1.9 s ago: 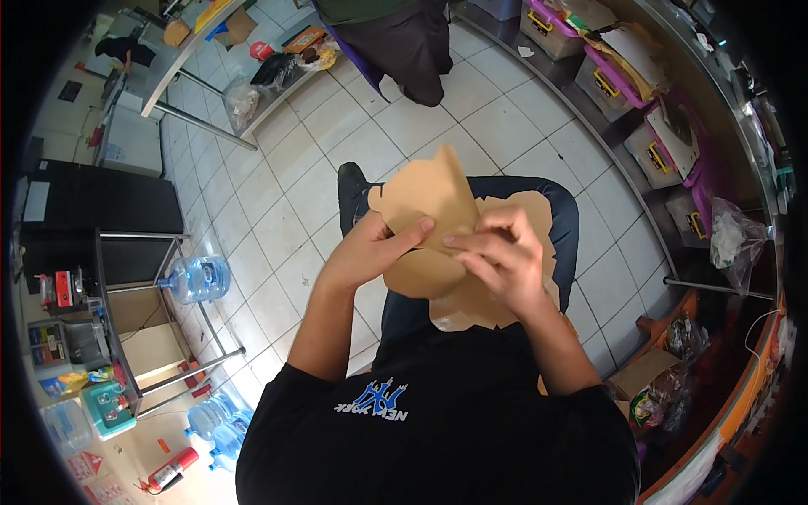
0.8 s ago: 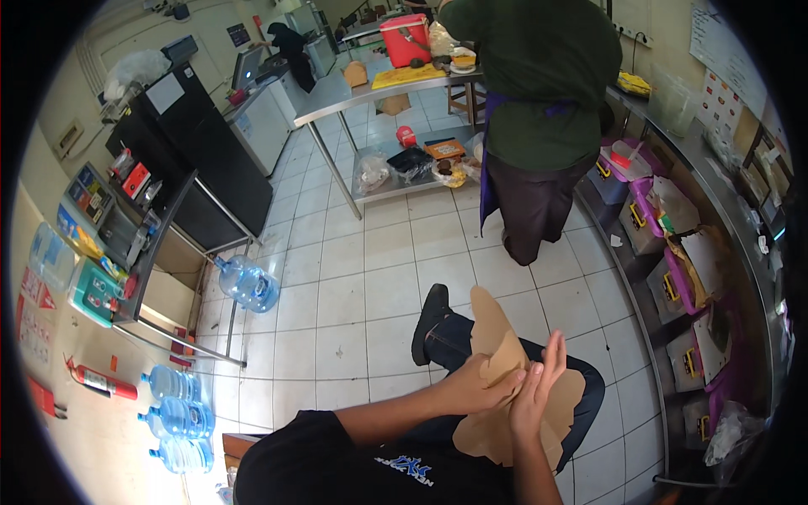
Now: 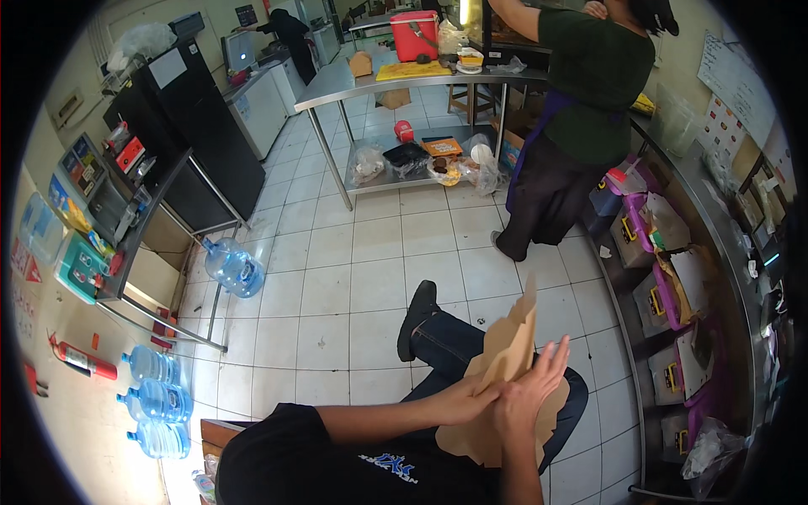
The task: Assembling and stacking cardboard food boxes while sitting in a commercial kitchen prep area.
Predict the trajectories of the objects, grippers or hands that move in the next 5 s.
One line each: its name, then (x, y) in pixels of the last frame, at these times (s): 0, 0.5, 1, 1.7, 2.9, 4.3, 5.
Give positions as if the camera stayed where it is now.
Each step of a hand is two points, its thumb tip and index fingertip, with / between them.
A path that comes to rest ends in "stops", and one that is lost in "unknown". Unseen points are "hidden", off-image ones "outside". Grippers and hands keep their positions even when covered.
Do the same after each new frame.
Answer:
brown cardboard food box: (510, 345) (486, 353) (466, 386) (475, 389) (463, 398) (470, 377) (470, 411)
left hand: (504, 380)/(511, 378) (466, 380)/(478, 372) (442, 386)/(469, 370) (489, 362)/(490, 361) (439, 383)/(462, 388) (465, 391)/(473, 384) (470, 398)/(475, 400)
right hand: (507, 368)/(543, 335) (519, 353)/(542, 318) (507, 370)/(522, 347) (516, 393)/(514, 372) (457, 418)/(470, 389) (482, 390)/(516, 371) (503, 396)/(492, 392)

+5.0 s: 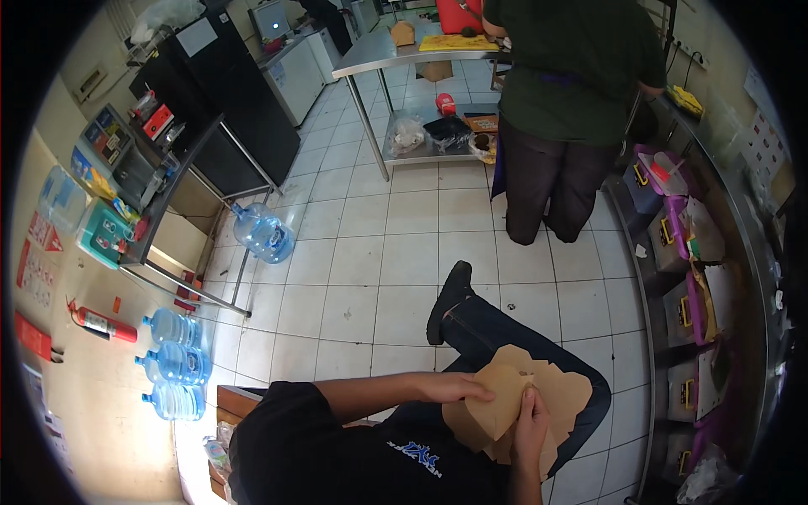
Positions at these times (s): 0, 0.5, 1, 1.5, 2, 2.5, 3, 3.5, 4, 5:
brown cardboard food box: (495, 401) (494, 399) (482, 406) (484, 394) (470, 402) (467, 393) (472, 395) (473, 401) (356, 325) (200, 454)
brown cardboard food box: (550, 399) (550, 399) (550, 399) (550, 399) (550, 399) (550, 399) (550, 399) (550, 399) (550, 399) (518, 411)
left hand: (498, 389)/(501, 391) (502, 388)/(504, 392) (469, 396)/(486, 391) (473, 358)/(503, 370) (476, 365)/(497, 384) (473, 378)/(477, 370) (480, 379)/(483, 375) (488, 383)/(495, 378) (357, 315)/(358, 305) (218, 439)/(211, 443)
right hand: (529, 389)/(518, 384) (526, 385)/(528, 377) (527, 392)/(515, 378) (507, 388)/(550, 355) (498, 396)/(509, 368) (501, 386)/(492, 374) (500, 396)/(502, 376) (476, 423)/(506, 389) (564, 398)/(613, 372) (571, 421)/(598, 409)

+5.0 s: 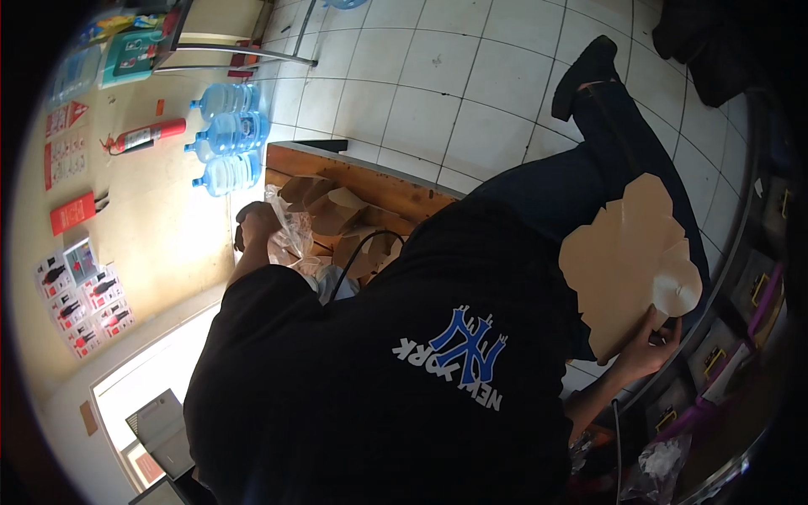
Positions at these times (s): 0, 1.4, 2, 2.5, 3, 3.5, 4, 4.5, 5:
brown cardboard food box: (629, 265) (645, 270) (725, 252) (671, 193) (731, 206) (722, 186) (711, 208) (682, 225) (641, 219)
left hand: (265, 210)/(257, 216) (300, 220)/(294, 216) (629, 358)/(746, 319) (673, 125)/(716, 183) (742, 181)/(730, 190) (740, 241)/(732, 234) (731, 256)/(730, 246) (672, 258)/(671, 240) (660, 211)/(667, 215)
right hand: (651, 306)/(677, 316) (640, 355)/(649, 337) (712, 289)/(744, 294) (715, 224)/(759, 236) (680, 260)/(716, 261) (716, 251)/(711, 257) (722, 242)/(751, 279) (722, 326)/(754, 268) (710, 261)/(735, 238)

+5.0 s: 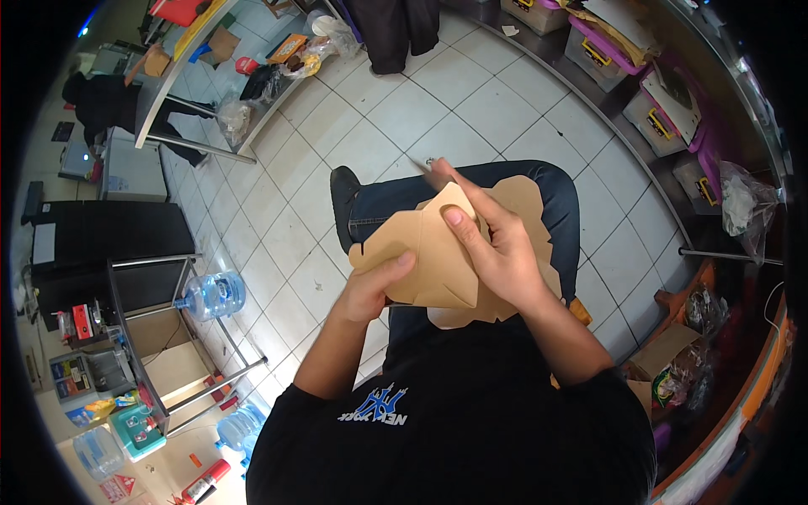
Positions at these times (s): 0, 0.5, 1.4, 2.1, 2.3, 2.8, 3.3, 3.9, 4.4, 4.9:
brown cardboard food box: (423, 255) (437, 256) (450, 221) (446, 177) (444, 184) (439, 217) (444, 215) (453, 188) (442, 199) (454, 224)
left hand: (401, 253)/(424, 230) (431, 224)/(443, 225) (441, 327)/(462, 276) (434, 230)/(450, 216) (426, 231)/(447, 221) (409, 237)/(450, 224) (440, 225)/(449, 227) (468, 220)/(463, 203) (455, 222)/(433, 182) (470, 257)/(482, 255)
right hand: (449, 211)/(449, 160) (480, 220)/(467, 196) (479, 224)/(486, 164) (455, 227)/(444, 195) (459, 231)/(445, 204) (464, 262)/(449, 233) (469, 255)/(460, 243) (485, 215)/(493, 225) (481, 200)/(510, 158) (477, 209)/(469, 170)

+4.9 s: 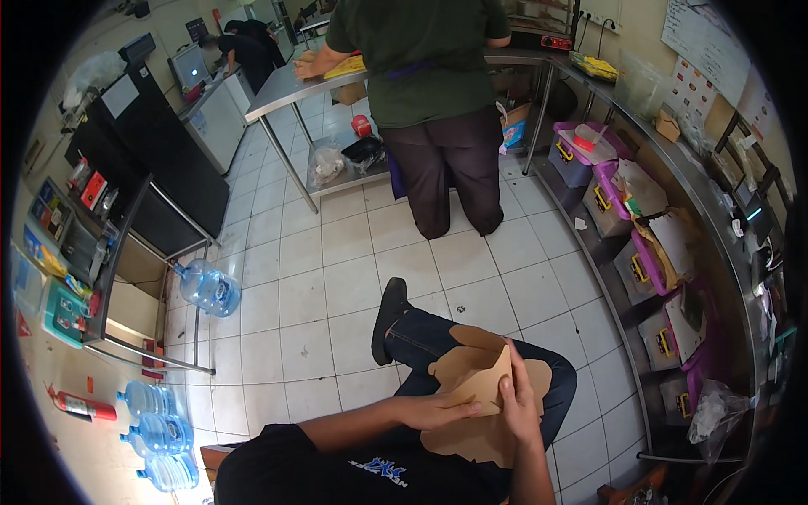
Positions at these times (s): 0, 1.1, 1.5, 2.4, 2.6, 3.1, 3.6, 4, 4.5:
brown cardboard food box: (477, 376) (455, 388) (454, 395) (292, 468) (304, 485) hidden hidden hidden hidden
brown cardboard food box: (480, 427) (480, 427) (480, 427) (546, 364) (555, 359) (489, 363) (459, 396) (442, 386) (456, 388)
left hand: (477, 406)/(481, 408) (460, 379)/(467, 371) (458, 377)/(462, 367) (293, 485)/(298, 477) outside/(308, 500) (449, 435)/(491, 375) (439, 359)/(466, 357) (417, 357)/(450, 345) (466, 352)/(476, 353)
right hand: (502, 374)/(510, 342) (494, 389)/(485, 377) (464, 411)/(491, 373) (575, 385)/(582, 379) (586, 375)/(599, 361) (512, 373)/(540, 343) (493, 366)/(516, 334) (486, 368)/(512, 338) (507, 371)/(511, 349)

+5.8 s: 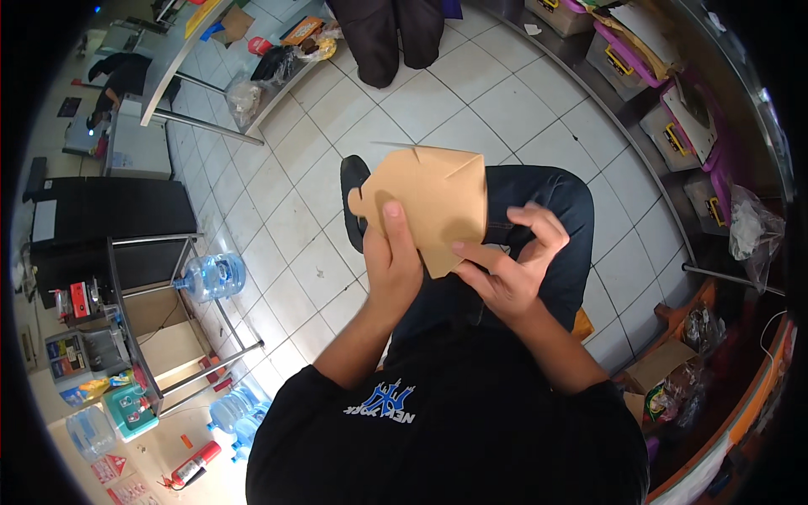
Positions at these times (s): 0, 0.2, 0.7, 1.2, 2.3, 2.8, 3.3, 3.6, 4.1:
brown cardboard food box: (427, 205) (441, 190) (438, 190) (449, 200) (460, 189) (433, 262) (454, 250) (460, 253) (453, 247)
left hand: (398, 202)/(425, 189) (433, 216)/(443, 212) (445, 212)/(457, 207) (470, 236)/(464, 230) (446, 229)/(453, 219) (371, 288)/(447, 246) (455, 228)/(464, 224) (466, 236)/(470, 229) (456, 231)/(463, 226)
right hand: (453, 260)/(462, 239) (457, 243)/(471, 231) (469, 212)/(477, 211) (473, 202)/(504, 149) (472, 238)/(488, 181) (458, 241)/(457, 196) (487, 222)/(474, 210) (488, 238)/(479, 224) (465, 273)/(471, 225)

